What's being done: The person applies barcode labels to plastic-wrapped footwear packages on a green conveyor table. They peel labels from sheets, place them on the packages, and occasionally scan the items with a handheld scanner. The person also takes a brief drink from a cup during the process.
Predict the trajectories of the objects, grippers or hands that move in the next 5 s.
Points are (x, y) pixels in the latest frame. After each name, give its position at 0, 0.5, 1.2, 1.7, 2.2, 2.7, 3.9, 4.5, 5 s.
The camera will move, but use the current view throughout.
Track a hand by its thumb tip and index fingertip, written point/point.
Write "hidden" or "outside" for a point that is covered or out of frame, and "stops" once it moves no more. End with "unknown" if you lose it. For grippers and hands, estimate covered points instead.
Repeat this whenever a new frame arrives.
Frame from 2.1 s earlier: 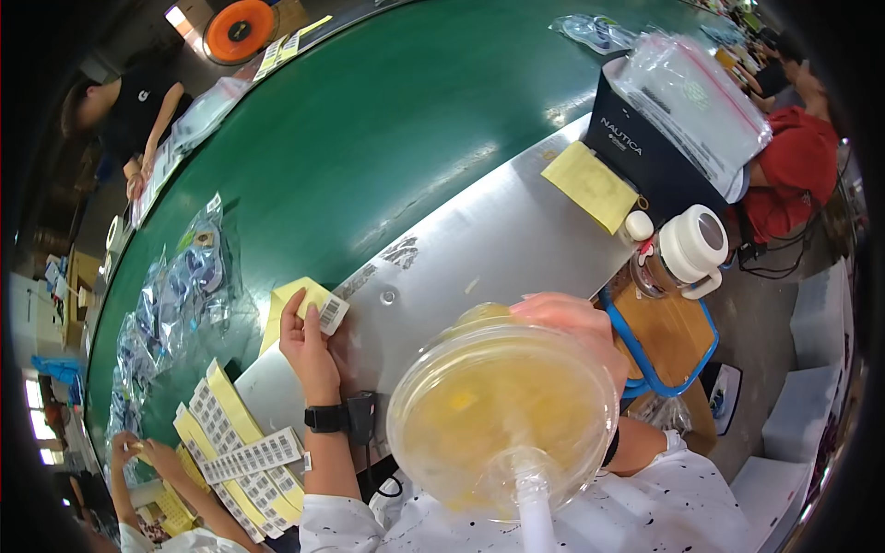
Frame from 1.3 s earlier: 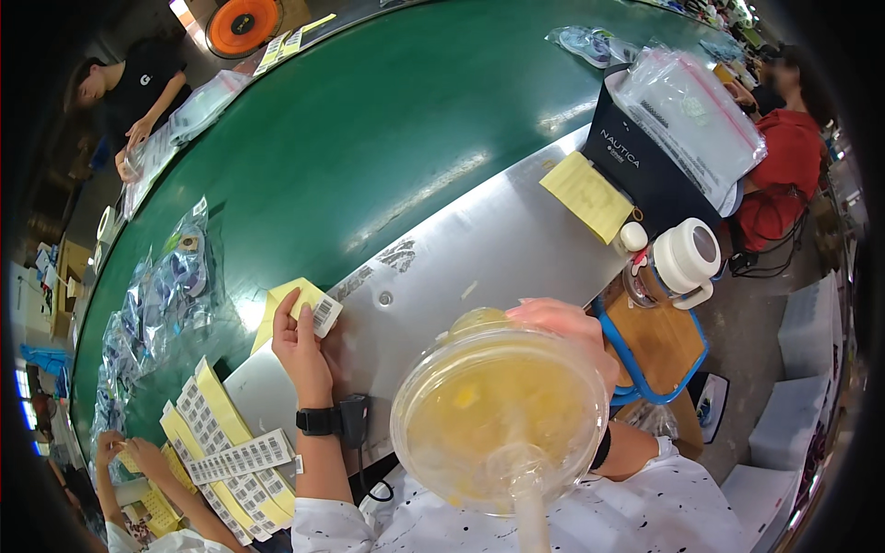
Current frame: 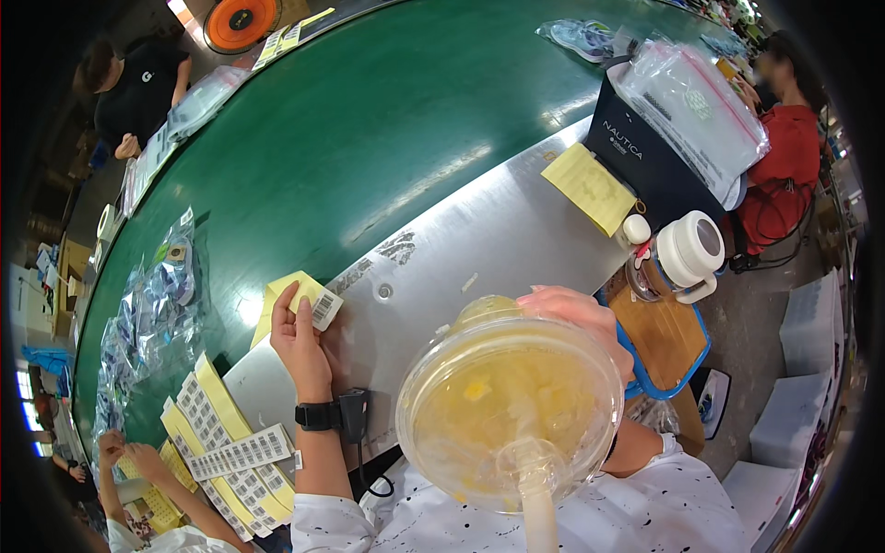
clear plastic cup of yellow drink with straw: (509, 404) (509, 402) (506, 406) (501, 397) (582, 220) (616, 157) (621, 168) stops
long yellow label backing strip: (282, 294) (282, 295) (283, 295) (281, 285) (287, 291) (282, 297) (284, 297) (288, 299) (321, 301)
white barcode label: (325, 308) (325, 308) (325, 307) (325, 301) (327, 308) (324, 309) (324, 312) (329, 316) (341, 319)
right hand: (482, 402)/(542, 322) (481, 396)/(543, 320) (480, 405)/(545, 324) (477, 394)/(543, 310) (545, 266)/(596, 200) (595, 161)/(632, 154) (561, 219)/(542, 230) (634, 295)/(627, 298) (756, 383)/(762, 377)

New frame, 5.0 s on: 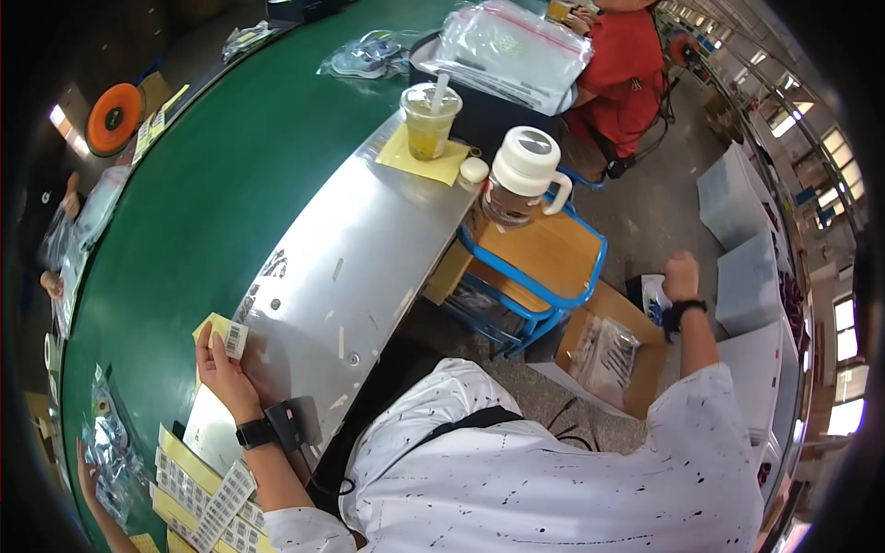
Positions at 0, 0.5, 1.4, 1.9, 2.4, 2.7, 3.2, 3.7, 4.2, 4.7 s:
long yellow label backing strip: (214, 329) (207, 320) (167, 386) (172, 384) (167, 372) (171, 373) (169, 368) (165, 319) stops
white barcode label: (235, 339) (232, 326) (215, 368) (222, 372) (217, 362) (218, 365) (215, 367) (191, 337) (187, 325) (187, 323)
left hand: (212, 334)/(208, 319) (209, 324)/(204, 311) (195, 369)/(187, 355) (202, 367)/(196, 352) (200, 358)/(195, 343) (201, 358)/(196, 345) (198, 360)/(195, 346) (167, 327)/(170, 315) (185, 324)/(178, 313) (192, 333)/(187, 322)
right hand: (668, 254)/(672, 247) (311, 287)/(319, 228) (429, 367)/(423, 358) (421, 372)/(411, 376) (430, 329)/(424, 337) (433, 375)/(426, 382) (190, 260)/(222, 252) (181, 272)/(185, 291) (193, 312)/(197, 318) (188, 303)/(179, 297)

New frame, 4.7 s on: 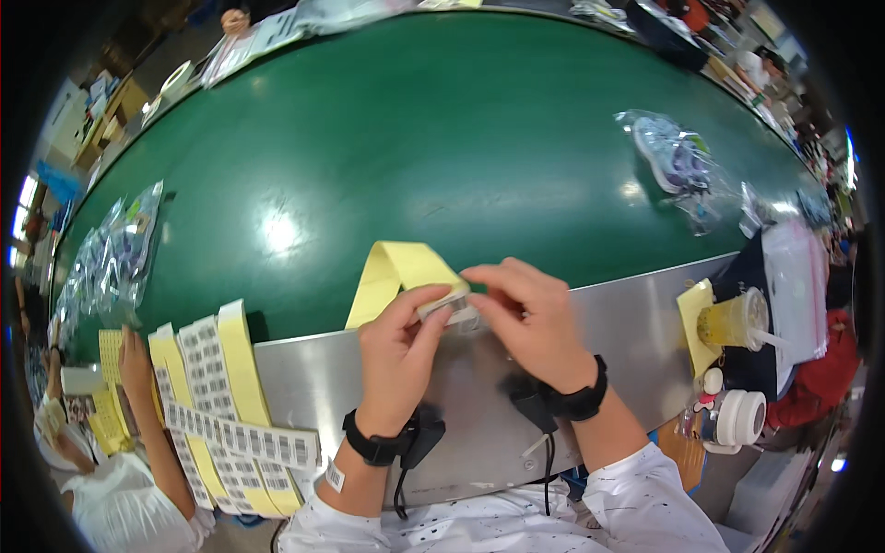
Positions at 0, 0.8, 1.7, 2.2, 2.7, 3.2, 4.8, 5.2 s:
long yellow label backing strip: (401, 265) (461, 255) (409, 240) (373, 247) (387, 247) (379, 240) (380, 237) (366, 247)
white barcode label: (447, 306) (468, 296) (697, 54) (648, 55) (590, 63) (539, 79) (448, 101) (441, 90)
blue and purple shoes in clear plastic bag: (673, 160) (673, 160) (673, 160) (594, 142) (430, 143) (420, 141) (378, 146) (358, 150)
left hand: (436, 314)/(436, 292) (479, 301)/(472, 279) (459, 302)/(439, 269) (445, 320)/(431, 284) (452, 304)/(443, 268) (448, 302)/(440, 270) (452, 298)/(445, 263) (444, 305)/(437, 271)
right hand: (480, 296)/(475, 276) (521, 292)/(528, 291) (646, 114)/(670, 85) (615, 147)/(657, 133) (530, 103)/(562, 86) (503, 117)/(531, 98) (457, 96)/(454, 103) (466, 91)/(482, 79)

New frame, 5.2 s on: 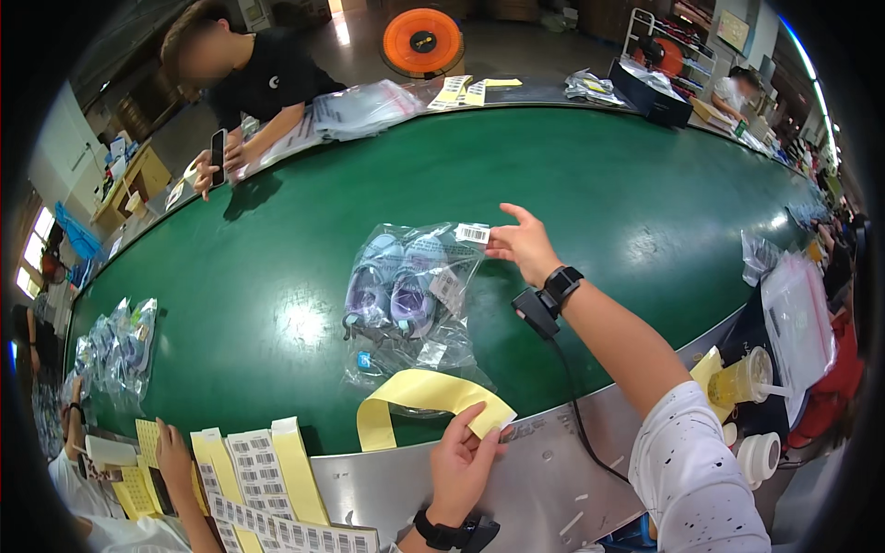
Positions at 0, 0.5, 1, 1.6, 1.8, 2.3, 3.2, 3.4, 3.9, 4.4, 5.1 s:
long yellow label backing strip: (425, 388) (402, 403) (391, 430) (373, 430) (380, 436) (407, 466) outside outside hidden hidden hidden
white barcode label: (473, 234) (445, 249) (298, 261) stops
blue and purple shoes in clear plastic bag: (404, 294) (381, 307) (287, 341) stops
left hand: (494, 433)/(485, 404) (488, 444)/(478, 415) (480, 475)/(470, 448) (462, 488)/(457, 467) (466, 492)/(461, 471) (475, 493)/(493, 479) outside outside outside outside outside
right hand: (493, 228)/(503, 208) (437, 230)/(444, 245) (444, 285)/(444, 302) (428, 362)/(419, 361) (543, 423)/(528, 424) (608, 432)/(592, 440) (597, 437)/(586, 443) (593, 446)/(582, 450) (589, 451)/(577, 454) (590, 459)/(579, 465) (588, 447)/(579, 451)

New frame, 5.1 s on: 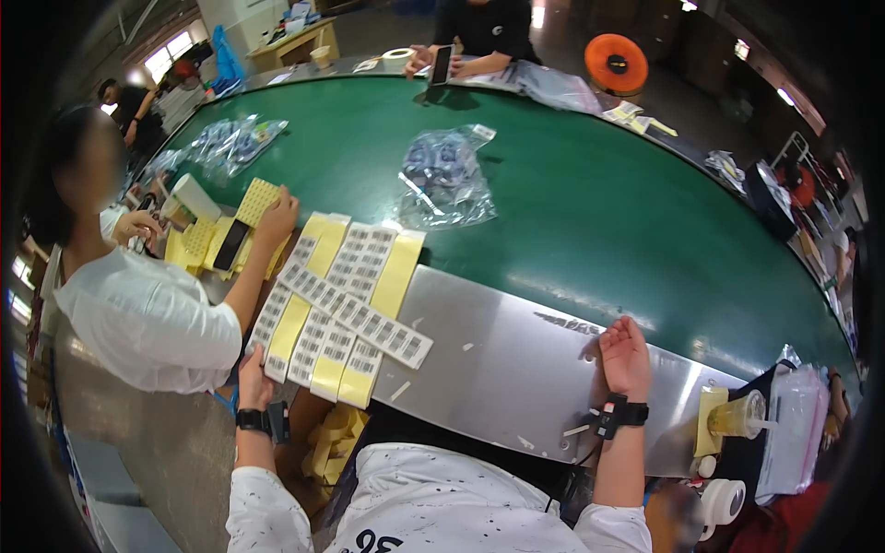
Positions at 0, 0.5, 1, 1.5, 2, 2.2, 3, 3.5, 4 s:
clear plastic cup of yellow drink with straw: (737, 416) (737, 416) (737, 416) (737, 416) (737, 416) (737, 416) (737, 416) (735, 407) (709, 420)
left hand: (258, 344)/(268, 337) (258, 356)/(279, 360) (469, 355)/(462, 372) (582, 308)/(588, 317) (578, 319)/(582, 328) (592, 314)/(594, 323) (612, 318)/(617, 325) (605, 306)/(618, 315) (605, 304)/(618, 313)
right hand: (632, 323)/(626, 321) (640, 315)/(633, 315) (666, 304)/(655, 311) (678, 305)/(670, 319) (669, 312)/(661, 324) (676, 303)/(667, 315) (764, 408)/(776, 416) (754, 393)/(771, 400) (745, 393)/(761, 404)

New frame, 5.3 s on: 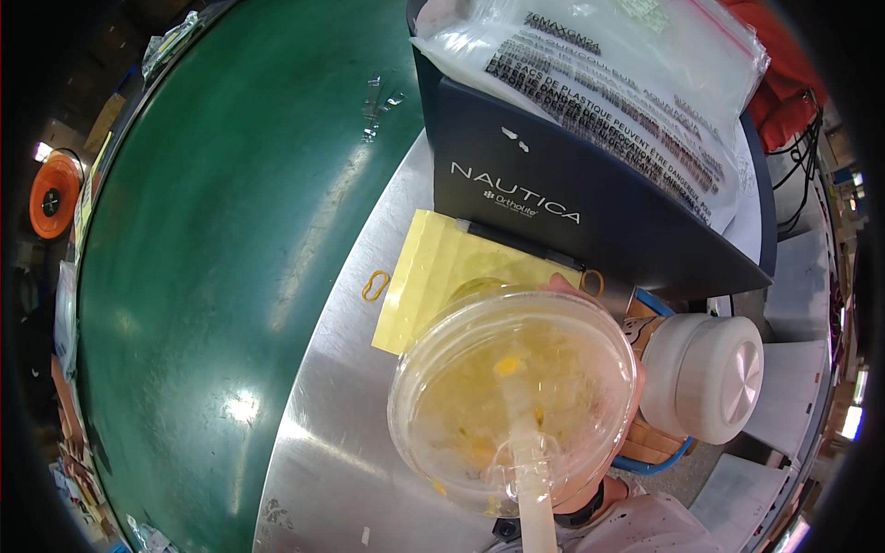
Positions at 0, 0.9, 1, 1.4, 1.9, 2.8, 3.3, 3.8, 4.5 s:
clear plastic cup of yellow drink with straw: (512, 397) (512, 398) (511, 398) (516, 401) (512, 396) (543, 252) (538, 221) stops
right hand: (464, 430)/(575, 318) (469, 426)/(572, 322) (473, 422)/(564, 321) (468, 438)/(578, 321) (468, 437)/(583, 313) (467, 450)/(596, 332) unknown

